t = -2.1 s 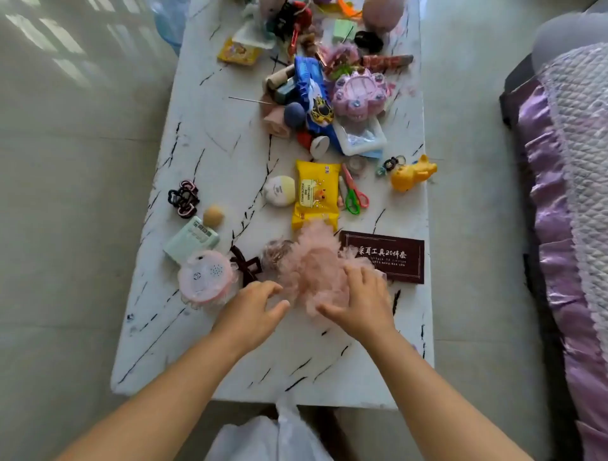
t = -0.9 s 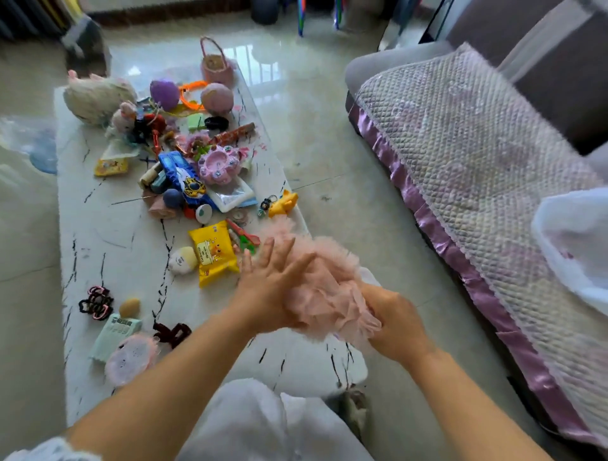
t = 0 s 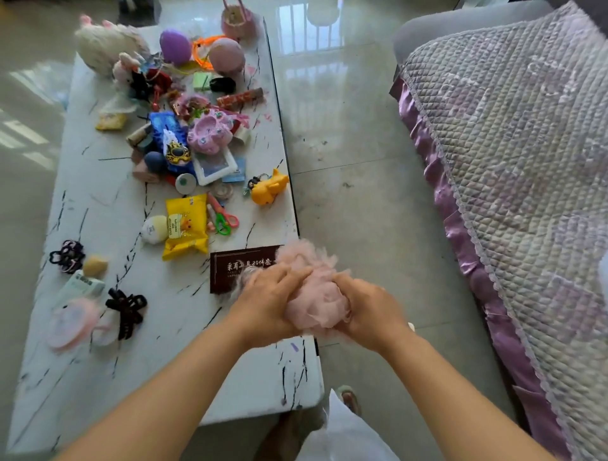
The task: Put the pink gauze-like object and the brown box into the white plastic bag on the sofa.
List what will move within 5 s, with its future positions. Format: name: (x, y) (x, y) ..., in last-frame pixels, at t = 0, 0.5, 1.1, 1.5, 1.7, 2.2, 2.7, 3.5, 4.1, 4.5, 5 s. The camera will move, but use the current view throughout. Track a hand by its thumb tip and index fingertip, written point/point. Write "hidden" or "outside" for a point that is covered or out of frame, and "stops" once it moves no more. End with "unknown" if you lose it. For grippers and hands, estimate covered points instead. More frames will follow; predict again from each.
pink gauze doll: (310, 290) (317, 257) (353, 262) (507, 280) outside outside outside outside stops
brown box with lettering: (243, 267) (250, 266) (259, 268) (385, 264) (516, 287) outside outside outside outside outside outside
white plastic bag: (603, 280) (603, 280) (603, 280) (603, 280) (603, 280) (603, 280) (603, 280) (603, 280) outside outside outside
left hand: (315, 326)/(310, 263) (258, 279)/(249, 241) (287, 275)/(262, 231) (439, 272)/(380, 211) outside/(520, 230) outside outside outside outside outside outside
right hand: (315, 320)/(324, 277) (324, 282)/(341, 260) (354, 285)/(377, 269) (507, 316)/(542, 296) outside outside outside outside outside outside outside

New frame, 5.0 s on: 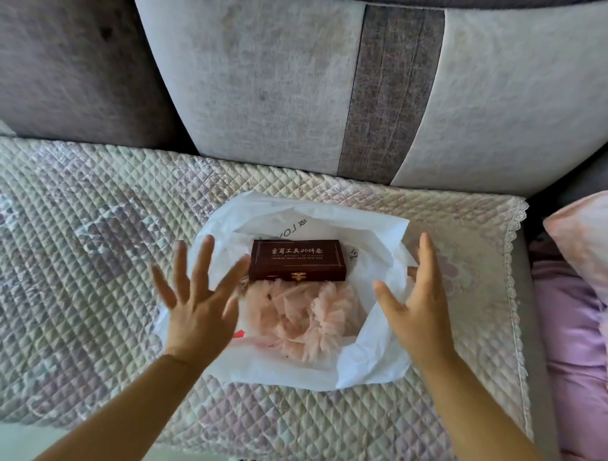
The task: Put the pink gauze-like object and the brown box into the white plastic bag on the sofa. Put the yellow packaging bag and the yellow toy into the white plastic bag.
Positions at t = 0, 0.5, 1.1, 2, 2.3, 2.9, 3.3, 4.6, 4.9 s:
white plastic bag: (295, 293) (298, 288) (254, 290) (254, 273) stops
left hand: (229, 293)/(244, 252) (184, 292)/(192, 221) (164, 312)/(156, 258) outside outside unknown
right hand: (374, 280)/(420, 233) (383, 289)/(368, 234) (326, 287)/(306, 243) outside outside unknown

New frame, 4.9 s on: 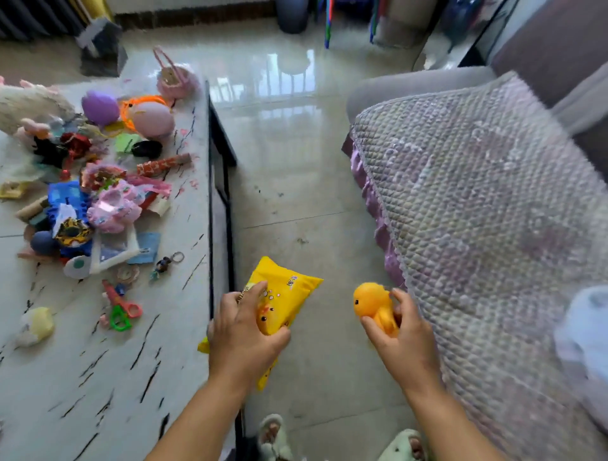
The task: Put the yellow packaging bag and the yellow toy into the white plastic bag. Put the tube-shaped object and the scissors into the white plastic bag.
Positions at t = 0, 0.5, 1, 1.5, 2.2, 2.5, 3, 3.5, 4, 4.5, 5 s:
yellow packet: (264, 314) outside outside outside outside stops
yellow duck toy: (376, 307) outside outside outside stops
small white tube: (111, 301) (111, 301) (111, 301) (111, 301) (111, 301) (111, 301) (111, 301) (111, 301) (111, 301) (133, 300) (157, 343)
pink and green scissors: (121, 308) (121, 308) (121, 308) (121, 308) (121, 308) (121, 308) (121, 308) (121, 308) (146, 298) (180, 315) (213, 324)
left hand: (282, 326)/(265, 280) outside outside outside (596, 367)/(585, 360) (435, 351)/(428, 343) (129, 431)/(129, 422) (81, 378)/(79, 371) (104, 340)/(95, 331) (131, 303)/(122, 307) (155, 351)/(150, 354)
right hand: (362, 318)/(386, 290) outside outside outside outside (492, 357)/(483, 344) (201, 382)/(202, 364) (118, 333)/(122, 311) (142, 319)/(145, 288) (170, 340)/(176, 302) (199, 353)/(211, 307)

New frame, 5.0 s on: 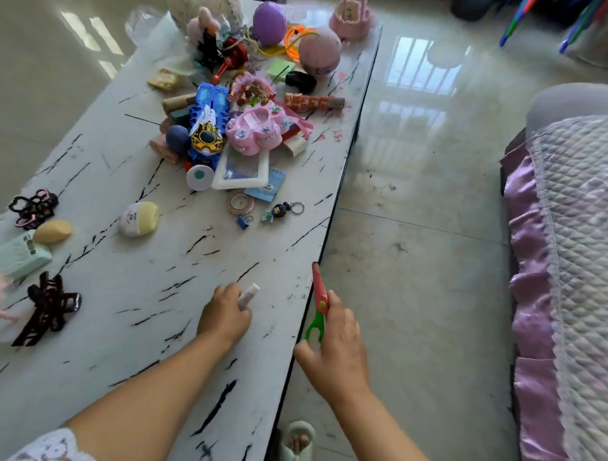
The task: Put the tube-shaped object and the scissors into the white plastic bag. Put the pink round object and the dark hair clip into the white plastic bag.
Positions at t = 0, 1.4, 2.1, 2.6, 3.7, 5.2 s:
small white tube: (248, 296) outside outside hidden hidden hidden
pink and green scissors: (318, 304) outside outside stops
left hand: (241, 303)/(236, 305) outside outside outside outside (5, 306)/outside
right hand: (300, 334)/(330, 284) outside outside outside (162, 458)/(187, 430) (28, 312)/(54, 290)

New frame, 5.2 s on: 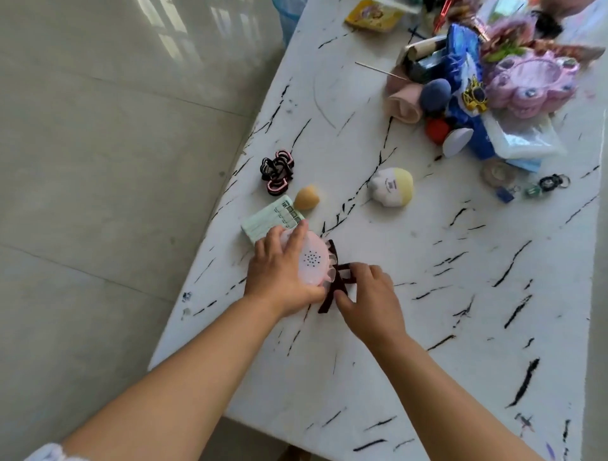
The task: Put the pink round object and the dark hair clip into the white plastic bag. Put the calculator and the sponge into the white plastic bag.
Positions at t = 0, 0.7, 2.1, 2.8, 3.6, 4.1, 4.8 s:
pink round toy: (306, 258) (342, 311) hidden outside outside outside hidden
dark brown bow hair clip: (337, 276) (453, 351) hidden outside outside stops
left hand: (326, 279)/(300, 215) (368, 342)/(334, 255) unknown
right hand: (339, 285)/(348, 263) (446, 347)/(455, 337) unknown

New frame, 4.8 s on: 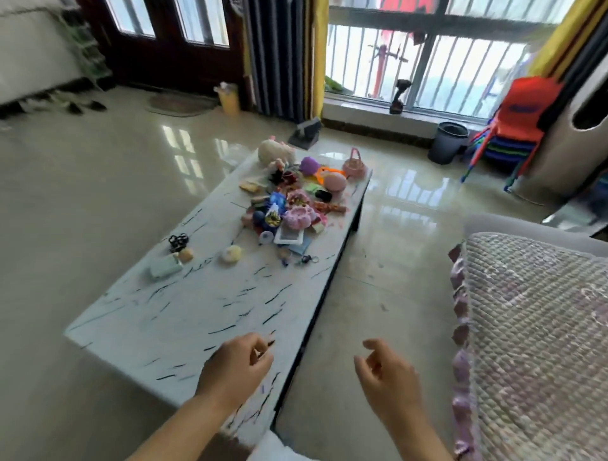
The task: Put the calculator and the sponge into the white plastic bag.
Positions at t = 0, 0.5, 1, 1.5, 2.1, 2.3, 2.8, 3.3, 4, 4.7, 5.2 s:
mint green calculator: (165, 266) (165, 266) (165, 266) (170, 264) (149, 280) (146, 279) (181, 278) (345, 384) outside outside outside
tan egg-shaped sponge: (186, 255) (186, 255) (186, 255) (186, 255) (180, 261) (184, 268) (226, 294) outside outside outside outside
left hand: (271, 351)/(266, 355) (199, 311)/(197, 314) (178, 273)/(171, 268) (176, 273)/(163, 252) (155, 286)/(142, 270) (152, 286)/(142, 269) (184, 286)/(181, 263) (353, 410)/(348, 361) outside outside outside
right hand: (356, 357)/(360, 342) (256, 295)/(259, 286) (208, 262)/(212, 256) (186, 263)/(190, 254) (182, 261)/(182, 257) (182, 271)/(183, 263) (217, 297)/(226, 285) outside/(431, 446) outside outside outside

